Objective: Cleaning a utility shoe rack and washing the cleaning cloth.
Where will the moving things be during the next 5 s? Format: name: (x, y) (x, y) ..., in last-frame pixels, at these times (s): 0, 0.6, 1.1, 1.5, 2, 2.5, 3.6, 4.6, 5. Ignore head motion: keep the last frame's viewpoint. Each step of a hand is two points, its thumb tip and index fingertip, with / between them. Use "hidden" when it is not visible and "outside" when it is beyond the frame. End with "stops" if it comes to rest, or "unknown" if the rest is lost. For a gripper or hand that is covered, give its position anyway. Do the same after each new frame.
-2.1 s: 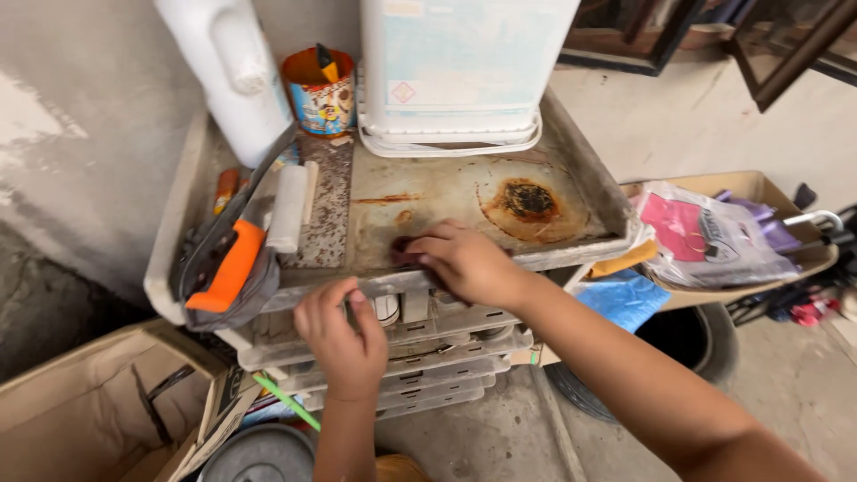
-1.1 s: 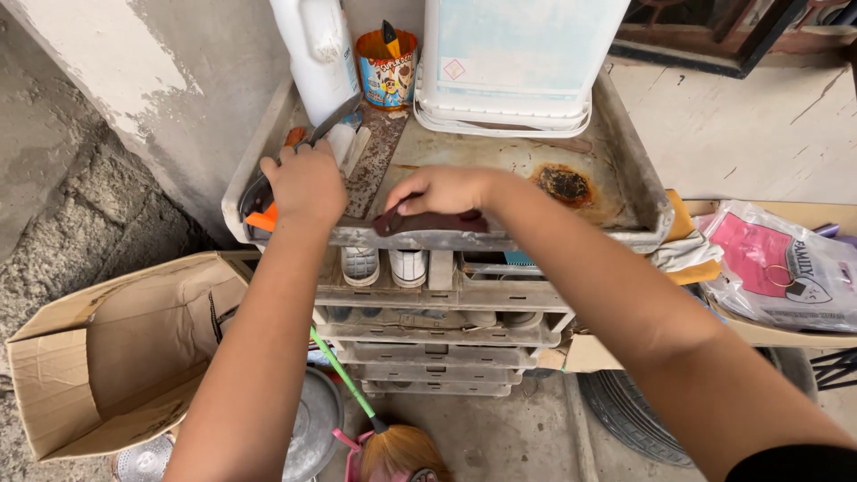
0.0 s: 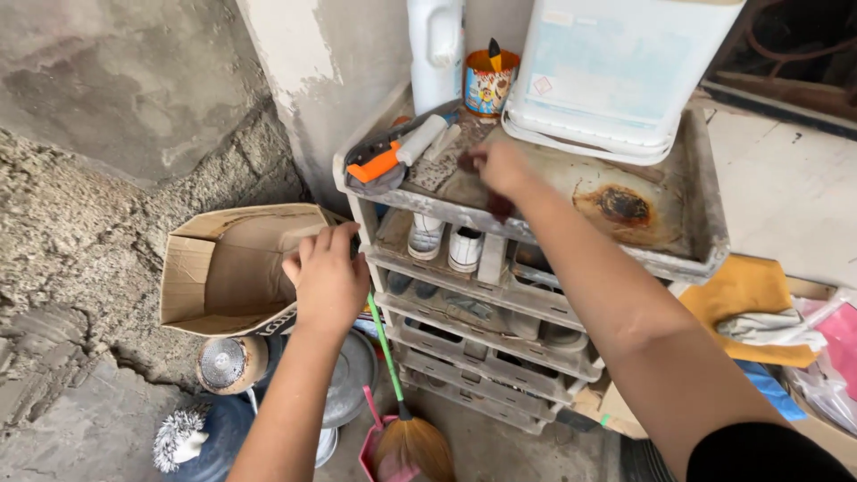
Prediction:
maroon cleaning cloth: (485, 185) (475, 215) (488, 209) (458, 208) (496, 154) (491, 171) (473, 170) (584, 211) (481, 205)
rusty plastering trowel with pale handle: (439, 147) (439, 147) (439, 147) (429, 163) (449, 159) (451, 148) (448, 142) (440, 154) (425, 142)
orange-handled hand saw: (378, 158) (378, 158) (378, 158) (370, 169) (362, 181) (354, 190) hidden (351, 195) (349, 185)
left hand: (361, 262)/(356, 229) (358, 257)/(354, 219) (363, 239)/(363, 208) (394, 183)/(388, 152) (422, 180)/(413, 161) (430, 148)/(412, 144) (429, 131)/(416, 134) (425, 158)/(405, 133) (427, 177)/(424, 143)
right hand: (468, 168)/(462, 159) (450, 186)/(441, 176) (477, 193)/(472, 179) (467, 214)/(452, 202) (504, 161)/(496, 152) (483, 182)/(474, 174) (477, 186)/(454, 177) (569, 200)/(576, 190) (489, 219)/(473, 203)

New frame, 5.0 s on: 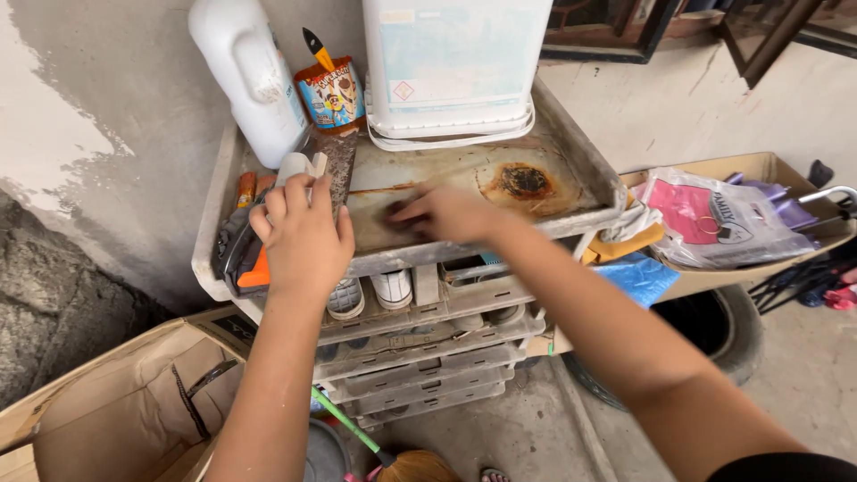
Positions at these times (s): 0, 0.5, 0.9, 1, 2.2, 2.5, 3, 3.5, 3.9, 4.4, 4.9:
maroon cleaning cloth: (404, 217) (509, 155) (465, 217) (533, 202) (408, 246) (393, 261) outside outside hidden hidden hidden
rusty plastering trowel with pale handle: (321, 174) (318, 195) (318, 195) (318, 195) (318, 195) (318, 195) (318, 195) hidden hidden hidden hidden
left hand: (341, 213)/(322, 176) (349, 257)/(330, 222) (370, 246)/(353, 210) (375, 246)/(360, 212) (387, 300)/(357, 270) (342, 349)/(312, 327) outside unknown
right hand: (420, 228)/(395, 218) (510, 164)/(498, 149) (457, 208)/(439, 194) (550, 213)/(520, 199) (423, 242)/(405, 239) (401, 243)/(370, 227) outside outside unknown

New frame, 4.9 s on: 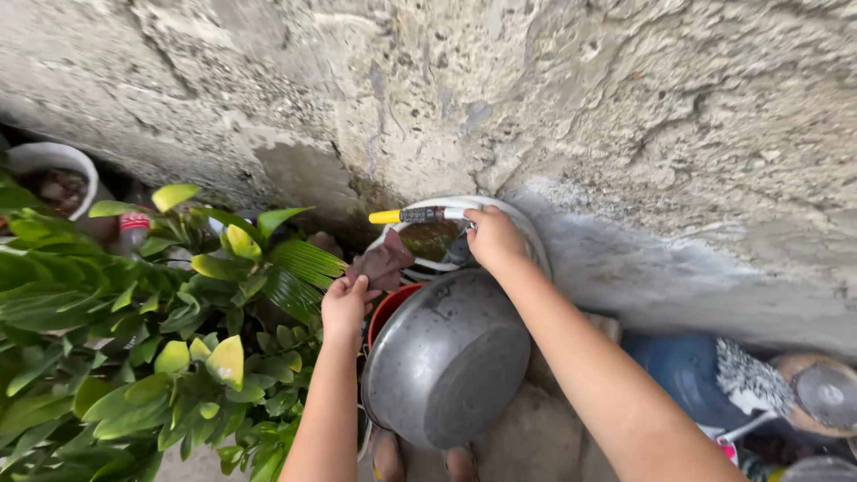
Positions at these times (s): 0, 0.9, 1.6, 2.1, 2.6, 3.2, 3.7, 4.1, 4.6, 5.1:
maroon cleaning cloth: (383, 262) (345, 230) (366, 201) (372, 176) (370, 181) (380, 206) (386, 165) (386, 184) (370, 173) (382, 163)
metal tap handle: (479, 218) (448, 130) stops
left hand: (364, 278)/(367, 278) (330, 238)/(333, 244) (357, 213)/(357, 208) (364, 192)/(355, 183) (357, 150)/(360, 161) (384, 154)/(377, 166) (380, 147)/(384, 160) (382, 155)/(382, 161) (353, 146)/(361, 147) (349, 168)/(350, 173)
right hand: (471, 233)/(468, 215) (374, 254)/(366, 255) (374, 202)/(371, 204) (375, 183)/(382, 187) (384, 175)/(385, 162) (392, 159)/(384, 162) (392, 154)/(386, 159) (405, 153)/(380, 159) (373, 178)/(376, 170) (404, 147)/(397, 140)

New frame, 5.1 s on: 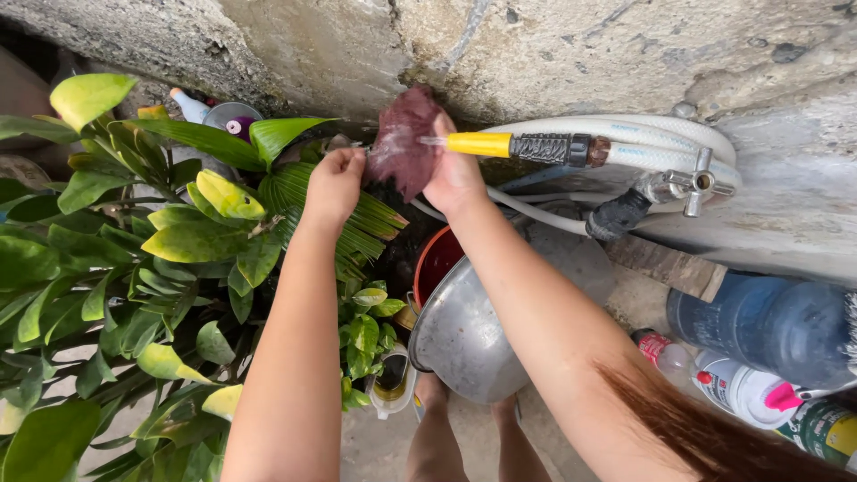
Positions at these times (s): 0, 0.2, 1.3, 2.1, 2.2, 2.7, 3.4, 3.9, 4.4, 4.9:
maroon cleaning cloth: (406, 141) (409, 142) (416, 146) (409, 135) (411, 137) (415, 120) (423, 115) (414, 161) hidden hidden
left hand: (360, 155)/(361, 159) (372, 174)/(371, 176) (406, 155)/(399, 116) (394, 114)/(383, 105) (412, 111)/(406, 93) (442, 113)/(420, 110) (417, 90)/(406, 96) (412, 132)/(409, 137) (428, 161)/(431, 189) (497, 184)/(492, 200)
right hand: (438, 114)/(424, 103) (448, 111)/(431, 101) (452, 123)/(437, 123) (439, 117)/(424, 109) (439, 119)/(415, 112) (444, 117)/(408, 120) (457, 89)/(444, 94) (445, 103)/(443, 125) (431, 167)/(452, 228) (488, 381)/(517, 351)

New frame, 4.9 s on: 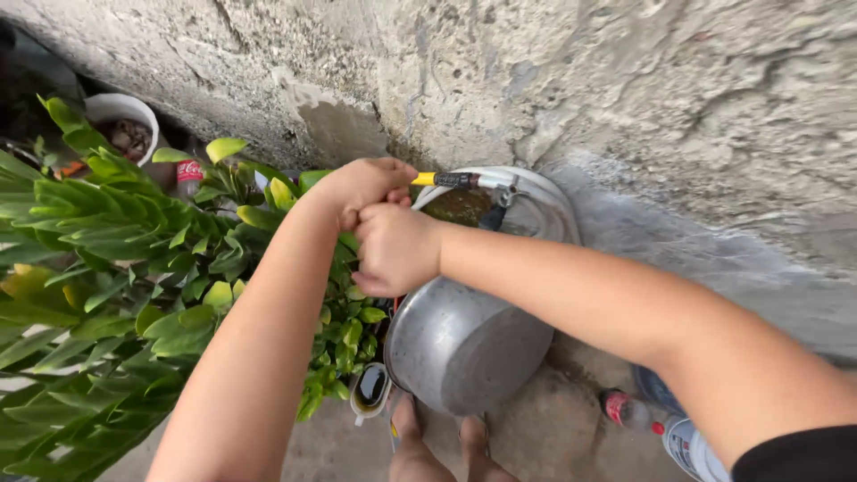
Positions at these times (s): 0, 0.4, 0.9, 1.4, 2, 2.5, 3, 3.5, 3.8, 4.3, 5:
maroon cleaning cloth: hidden hidden (366, 210) (357, 203) (413, 240) (512, 396) outside hidden hidden hidden hidden
metal tap handle: (510, 191) (510, 191) (491, 227) (465, 210) (493, 268) hidden hidden hidden hidden hidden hidden
left hand: (413, 179)/(409, 190) (381, 170)/(374, 163) (322, 188)/(322, 194) (331, 214)/(306, 185) (377, 218)/(388, 209) (489, 278)/(494, 278) outside unknown
right hand: (359, 284)/(385, 272) (382, 291)/(388, 280) (491, 251)/(461, 232) (453, 226)/(461, 213) (434, 208)/(435, 199) (580, 370)/(591, 366) outside unknown

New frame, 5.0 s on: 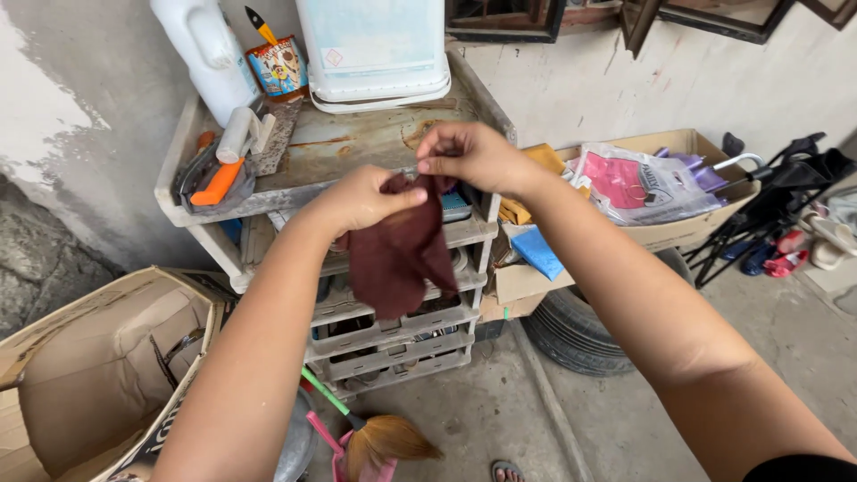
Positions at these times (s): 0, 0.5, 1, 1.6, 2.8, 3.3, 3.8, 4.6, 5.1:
maroon cleaning cloth: (399, 248) (439, 208) (474, 195) (437, 197) (387, 184) (387, 112) (378, 175) (335, 155) (333, 173)
rusty plastering trowel with pale handle: (260, 137) (260, 137) (260, 137) (260, 137) (260, 137) (260, 137) (260, 137) (249, 136) (242, 139)
left hand: (420, 197)/(403, 205) (427, 122)/(433, 126) (430, 118)/(436, 114) (453, 129)/(440, 121) (353, 193)/(348, 180) (308, 77)/(310, 65) (276, 186)/(257, 155) (255, 177)/(236, 149) (251, 177)/(225, 148)
right hand: (424, 167)/(420, 167) (479, 116)/(477, 121) (488, 128)/(491, 133) (450, 189)/(439, 176) (446, 184)/(436, 167) (448, 47)/(444, 38) (355, 187)/(334, 182) (278, 160)/(273, 142) (286, 185)/(277, 173)

